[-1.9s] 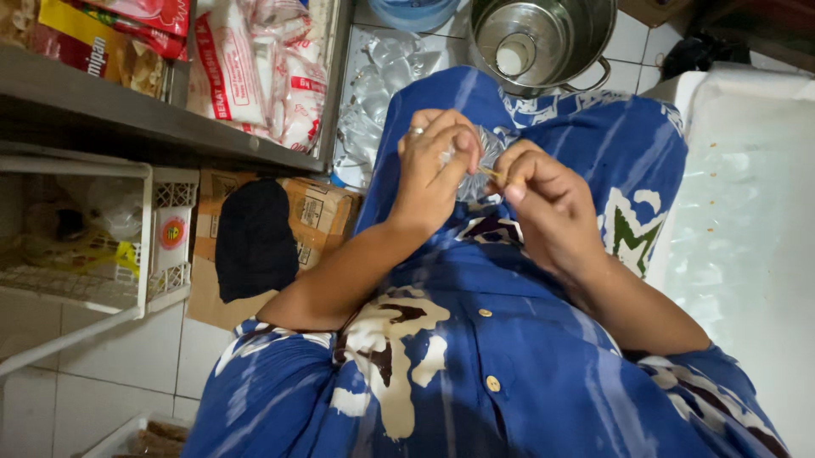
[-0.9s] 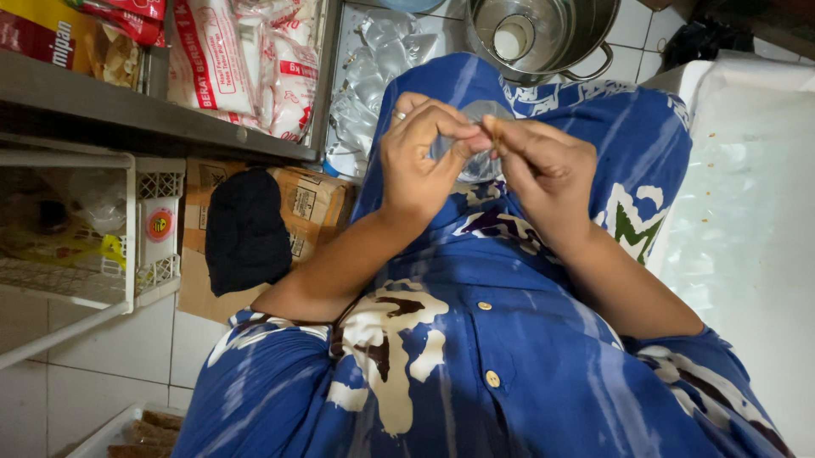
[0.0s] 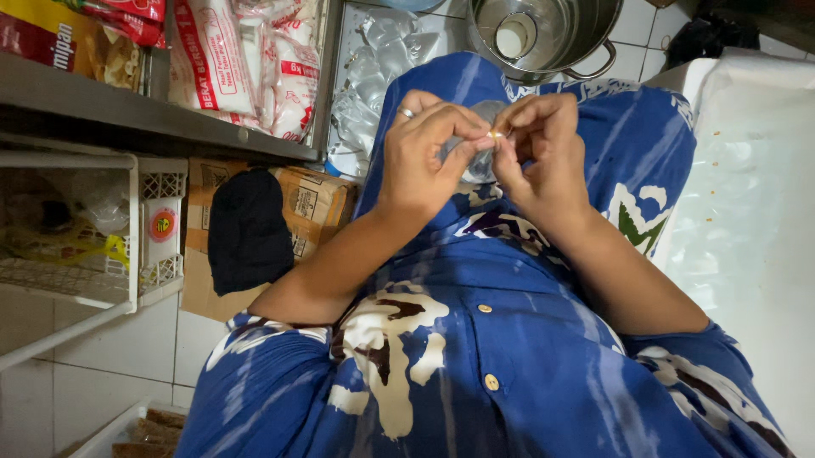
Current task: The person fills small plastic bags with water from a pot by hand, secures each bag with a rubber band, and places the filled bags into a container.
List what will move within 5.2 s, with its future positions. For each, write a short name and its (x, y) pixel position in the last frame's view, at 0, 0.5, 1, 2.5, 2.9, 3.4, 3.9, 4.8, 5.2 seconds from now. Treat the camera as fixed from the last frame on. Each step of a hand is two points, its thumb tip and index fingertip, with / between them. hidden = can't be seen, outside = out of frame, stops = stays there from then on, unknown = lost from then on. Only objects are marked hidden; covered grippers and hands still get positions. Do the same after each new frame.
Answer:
yellow rubber band: (497, 134) (500, 135) (505, 134) (507, 147) (503, 140) (506, 153) (520, 149) (503, 146) (512, 145)
left hand: (496, 141)/(484, 147) (489, 151)/(482, 151) (486, 137)/(514, 125) (487, 166)/(500, 120) (487, 154)/(508, 144) (499, 159)/(499, 152) (501, 160)/(503, 156) (495, 164)/(495, 116) (516, 216)/(496, 109)
right hand: (498, 143)/(520, 129) (515, 136)/(541, 126) (518, 153)/(560, 145) (495, 157)/(534, 93) (504, 150)/(556, 130) (528, 155)/(543, 128) (539, 159)/(570, 92) (509, 155)/(617, 67) (515, 148)/(610, 63)

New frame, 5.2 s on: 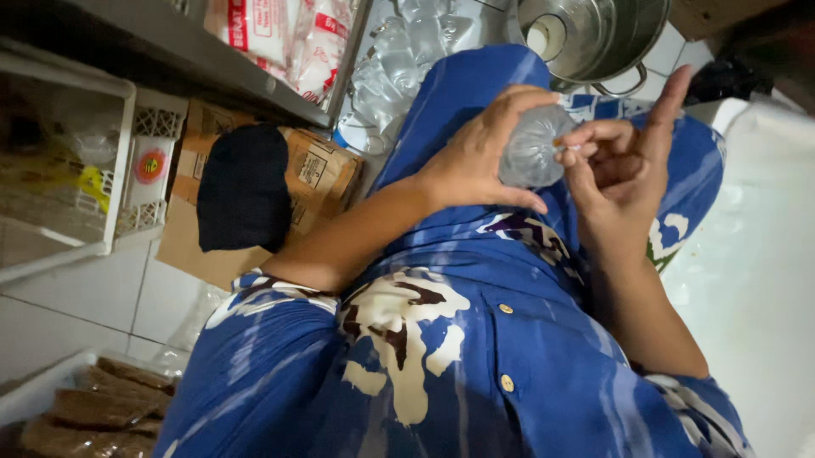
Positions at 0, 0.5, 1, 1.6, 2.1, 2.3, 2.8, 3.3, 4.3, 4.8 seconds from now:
water-filled clear plastic bag: (535, 146) (510, 71) outside (384, 87) (361, 126) (360, 129) (362, 124) (373, 123) hidden hidden
left hand: (547, 221)/(554, 109) (530, 113)/(497, 26) outside (402, 69)/(362, 65) (378, 120)/(335, 121) (382, 121)/(337, 128) (390, 137)/(353, 119) (400, 140)/(361, 120) (434, 78)/(439, 47) (468, 71)/(470, 46)
right hand: (567, 153)/(685, 85) (682, 109)/(726, 67) (643, 102)/(644, 89) (619, 132)/(616, 121) (622, 144)/(619, 133) (623, 147)/(619, 135) (615, 145)/(614, 131) (627, 132)/(626, 116) (541, 184)/(547, 189) (689, 145)/(688, 136)

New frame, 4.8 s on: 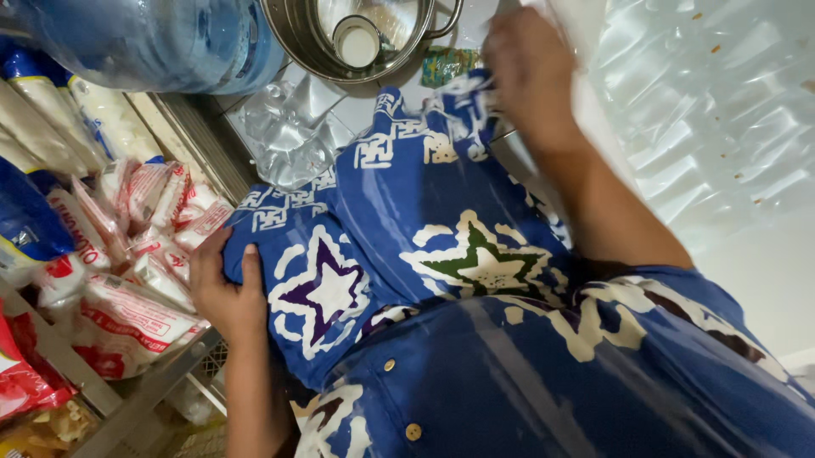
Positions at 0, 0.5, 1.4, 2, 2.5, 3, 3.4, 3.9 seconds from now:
empty clear plastic bag: hidden (574, 13) (565, 14) (579, 36) (315, 164) outside outside outside
left hand: (247, 256)/(230, 238) (250, 259)/(232, 243) (254, 258)/(233, 242) (247, 263)/(211, 247) (277, 131)/(261, 105) outside outside outside
right hand: (505, 53)/(495, 44) (589, 49)/(587, 55) (564, 24)/(577, 22) outside (247, 92)/(282, 95) outside outside outside

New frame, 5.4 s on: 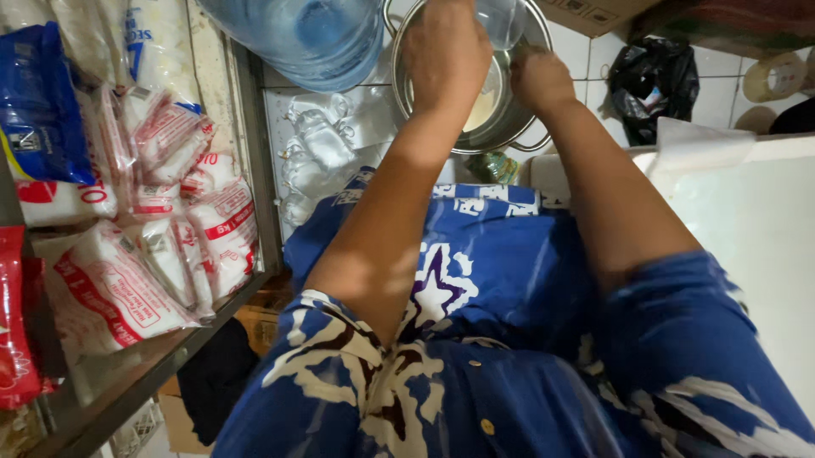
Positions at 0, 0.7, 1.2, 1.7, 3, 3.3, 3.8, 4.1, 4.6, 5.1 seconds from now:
empty clear plastic bag: (499, 23) (481, 38) (481, 44) (476, 39) (471, 32) (467, 30) (480, 61) (493, 48) (507, 50) (530, 59)
green enamel mug with white interior: hidden hidden hidden hidden (474, 82) (504, 57) (566, 31) (569, 17) (579, 4) (554, 5)
left hand: (467, 24)/(470, 25) (443, 40)/(453, 20) (447, 44)/(457, 8) (447, 43)/(453, 17) (442, 42)/(448, 14) (442, 39)/(448, 4) (454, 60)/outside (478, 60)/(478, 6) (517, 61)/(496, 30) (503, 76)/(525, 57)
right hand: (512, 71)/(515, 69) (448, 132)/(460, 141) (438, 132)/(451, 124) (455, 100)/(453, 105) (477, 112)/(489, 104) (535, 61)/(527, 67) (607, 43)/(607, 59) (616, 34)/(611, 52) (594, 29)/(604, 35) (552, 44)/(572, 30)

